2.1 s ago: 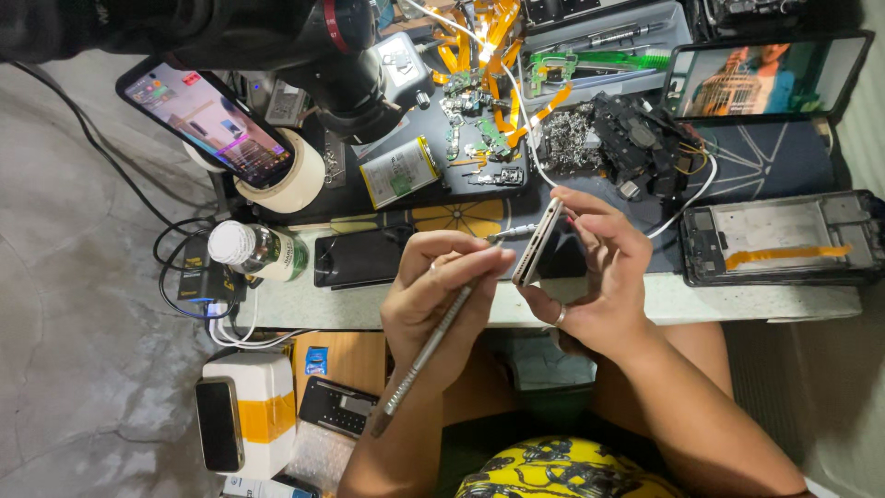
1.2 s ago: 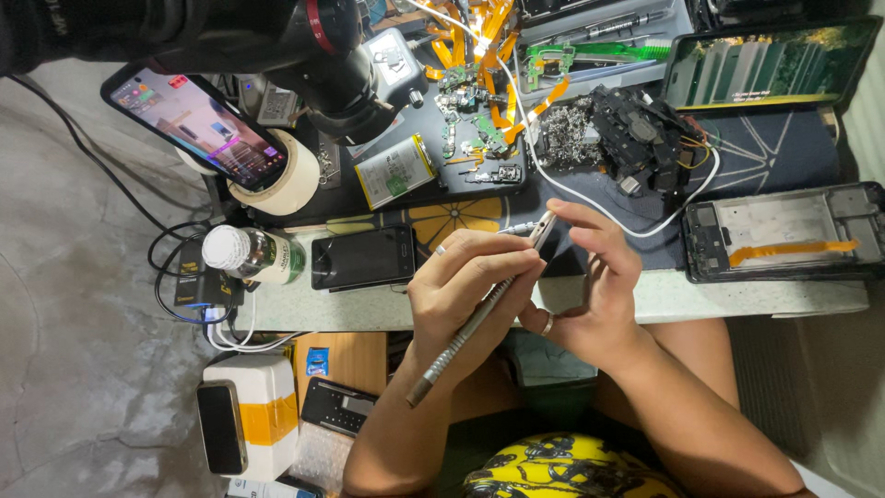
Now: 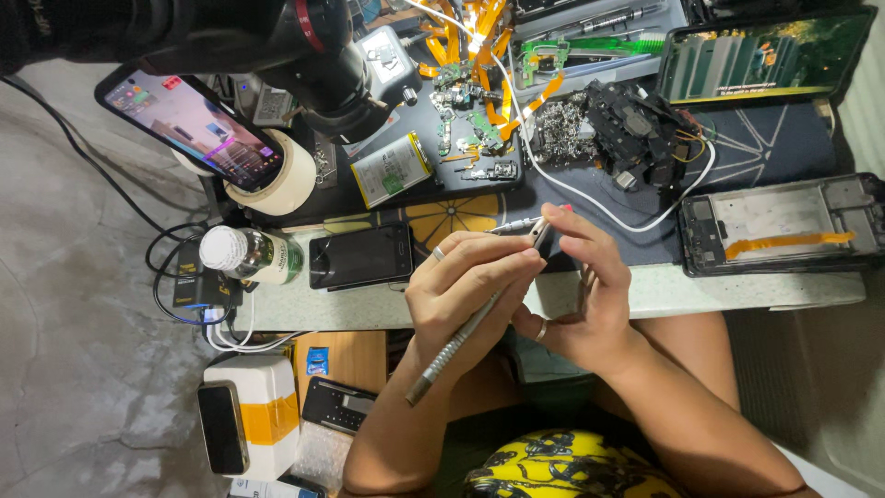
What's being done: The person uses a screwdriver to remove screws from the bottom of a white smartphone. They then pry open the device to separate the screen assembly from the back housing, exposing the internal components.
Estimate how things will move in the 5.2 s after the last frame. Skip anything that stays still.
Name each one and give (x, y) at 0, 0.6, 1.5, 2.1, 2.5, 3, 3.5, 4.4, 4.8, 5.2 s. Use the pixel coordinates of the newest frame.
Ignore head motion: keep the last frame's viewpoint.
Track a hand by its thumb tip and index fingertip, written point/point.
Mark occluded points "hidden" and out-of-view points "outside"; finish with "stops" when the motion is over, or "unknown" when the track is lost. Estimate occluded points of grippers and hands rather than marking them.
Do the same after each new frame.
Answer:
gold and white smartphone: (539, 241) (537, 255) (528, 275) (522, 295) (523, 296) (519, 293) (525, 286) (633, 248) (642, 244) (627, 240)
metal pry knife: (458, 338) (437, 319) (429, 302) (432, 265) (442, 263) (438, 248) (420, 241) (439, 185) (442, 148) (432, 148)
left hand: (538, 269)/(533, 256) (530, 283)/(526, 265) (526, 289)/(505, 268) (533, 250)/(517, 251) (539, 247)/(515, 254) (535, 239)/(510, 253) (496, 227)/(496, 237) (442, 210)/(431, 183) (438, 188)/(437, 146) (448, 199)/(440, 162)
right hand: (510, 308)/(570, 240) (513, 313)/(561, 251) (507, 320)/(575, 279) (499, 325)/(562, 300) (498, 324)/(555, 299) (498, 325)/(545, 296) (509, 324)/(561, 290) (605, 284)/(679, 236) (585, 285)/(712, 222) (573, 284)/(656, 206)

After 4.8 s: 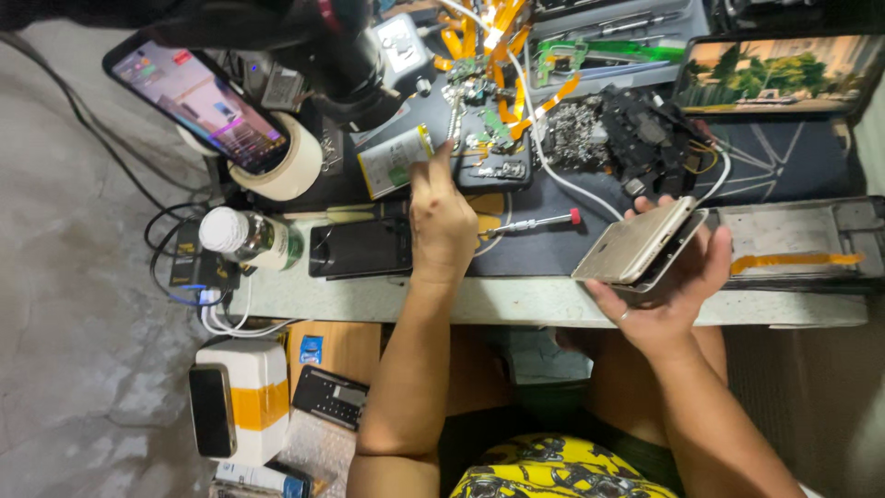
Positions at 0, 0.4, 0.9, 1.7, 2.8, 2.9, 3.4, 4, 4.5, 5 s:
gold and white smartphone: (644, 246) (630, 243) (632, 246) (627, 241) (615, 255) (605, 253) (603, 240) stops
metal pry knife: (451, 142) (440, 142) (432, 146) (421, 145) stops
silver battery with yellow edges: (394, 160) (394, 160) (385, 166) (370, 163) stops
left hand: (445, 182)/(446, 141) (454, 194)/(448, 156) (437, 189)/(438, 163) (422, 187)/(424, 168) (536, 292)/(535, 221) (568, 322)/(570, 209) (583, 302)/(591, 198) (578, 307)/(572, 205) (571, 308)/(567, 197) (559, 291)/(547, 187)
right hand: (585, 285)/(715, 227) (574, 284)/(660, 210) (577, 286)/(656, 212) (573, 283)/(650, 212) (570, 300)/(621, 217) (570, 304)/(610, 213) (581, 301)/(609, 205) (577, 303)/(597, 206) (573, 301)/(589, 209) (580, 295)/(606, 204)

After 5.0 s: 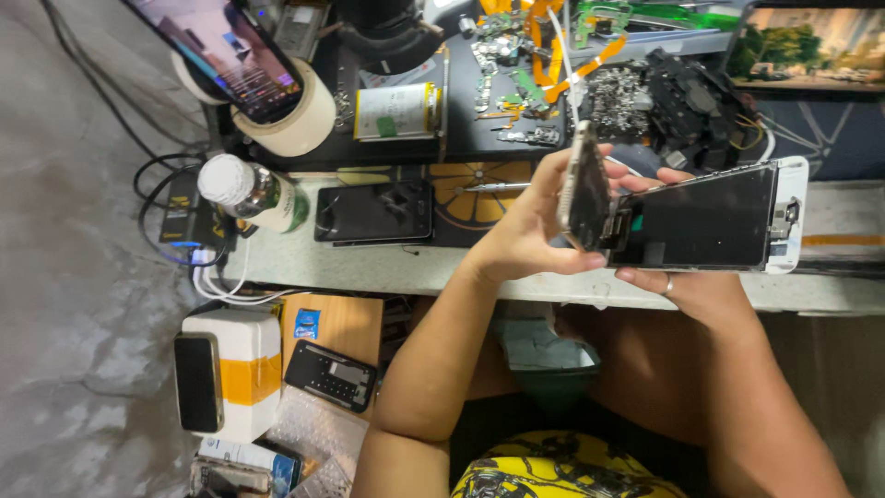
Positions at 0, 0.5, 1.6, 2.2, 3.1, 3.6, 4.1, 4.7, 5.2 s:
gold and white smartphone: (650, 217) (653, 220) (699, 209) (687, 218) (683, 221) (644, 243) (642, 247) (629, 240) (638, 246)
black smartphone showing a livestream: (219, 46) (219, 46) (219, 46) (208, 20) (221, 53) stops
left hand: (601, 269)/(598, 155) (599, 269)/(595, 152) (259, 97)/(190, 103) (295, 46)/(141, 41) (316, 73)/(172, 81) (606, 329)/(629, 208) (592, 302)/(610, 183) (543, 300)/(519, 188) (575, 320)/(555, 199)
right hand: (613, 276)/(655, 180) (623, 277)/(673, 176) (619, 269)/(648, 185) (611, 273)/(642, 186) (607, 278)/(634, 191) (589, 289)/(629, 201) (606, 298)/(632, 196) (661, 305)/(651, 181) (682, 311)/(667, 186)

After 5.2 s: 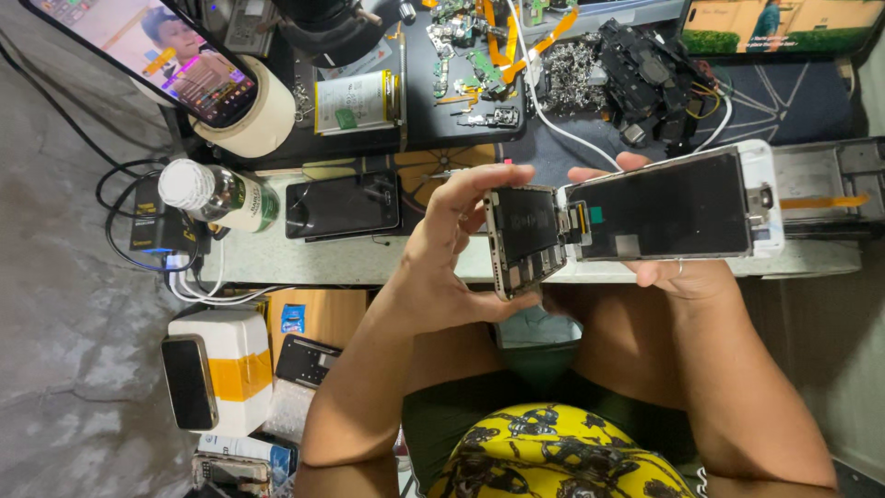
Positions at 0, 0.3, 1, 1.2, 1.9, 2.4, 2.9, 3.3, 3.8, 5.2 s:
gold and white smartphone: (592, 221) (597, 222) (608, 219) (609, 218) (608, 217) (604, 219) (648, 209) (655, 205) (652, 202) (645, 203)
left hand: (534, 301)/(500, 181) (540, 303)/(499, 181) (542, 317)/(492, 180) (541, 318)/(490, 180) (538, 320)/(486, 188) (551, 315)/(511, 177) (587, 304)/(583, 154) (575, 291)/(557, 146) (565, 290)/(535, 144) (631, 233)/(569, 203)
right hand: (641, 283)/(622, 155) (673, 267)/(635, 148) (694, 278)/(662, 142) (700, 275)/(667, 142) (697, 268)/(666, 140) (619, 287)/(627, 155) (600, 272)/(673, 132) (593, 254)/(697, 139) (589, 254)/(691, 142) (585, 239)/(683, 165)

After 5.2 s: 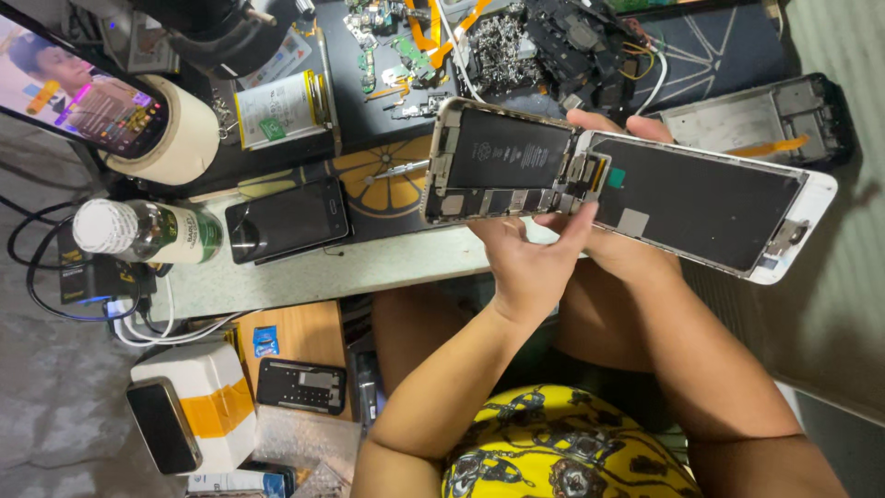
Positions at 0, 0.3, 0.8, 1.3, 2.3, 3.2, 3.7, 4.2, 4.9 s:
left hand: (588, 209)/(520, 187) (589, 202)/(555, 184) (584, 202)/(564, 186) (591, 202)/(563, 178) (597, 195)/(542, 157) (549, 209)/(457, 171) (464, 224)/(418, 190) (501, 244)/(444, 220) (545, 256)/(466, 202)
right hand: (541, 222)/(630, 132) (559, 213)/(634, 135) (558, 217)/(633, 131) (563, 235)/(634, 122) (582, 237)/(635, 118) (552, 225)/(636, 118) (541, 228)/(615, 123) (556, 242)/(603, 114) (564, 248)/(595, 114)

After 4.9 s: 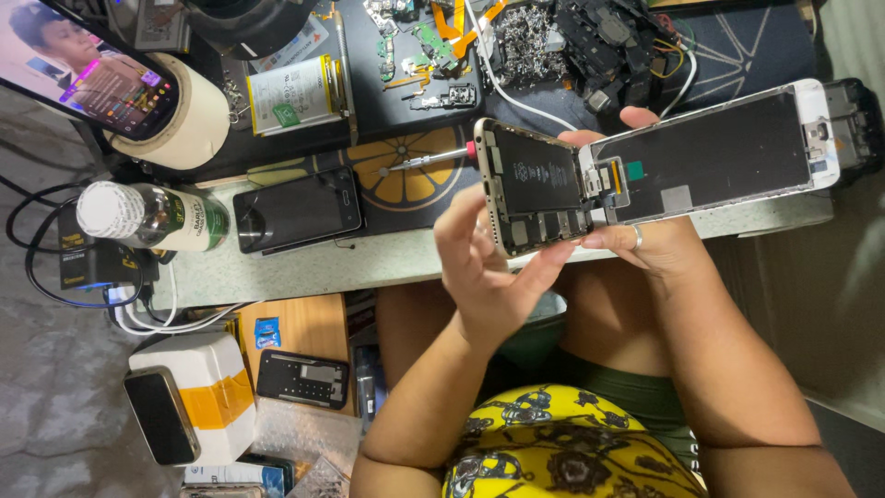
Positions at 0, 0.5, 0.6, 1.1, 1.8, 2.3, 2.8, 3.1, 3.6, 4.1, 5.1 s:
gold and white smartphone: (614, 180) (607, 182) (610, 181) (618, 174) (612, 175) (608, 175) (606, 178) (605, 181) (604, 169) (587, 167) (580, 175)
left hand: (570, 250)/(493, 191) (583, 257)/(545, 126) (587, 255)/(546, 127) (598, 249)/(560, 126) (586, 225)/(575, 146) (575, 225)/(567, 144) (574, 227)/(572, 151) (572, 223)/(571, 152) (548, 213)/(529, 119) (459, 183)/(421, 144) (470, 193)/(416, 129)
right hand: (587, 244)/(625, 107) (586, 239)/(616, 109) (589, 239)/(617, 110) (602, 243)/(624, 106) (591, 231)/(625, 118) (577, 229)/(626, 130) (575, 228)/(626, 140) (573, 225)/(620, 139) (568, 214)/(614, 131) (567, 208)/(608, 127) (560, 218)/(593, 132)

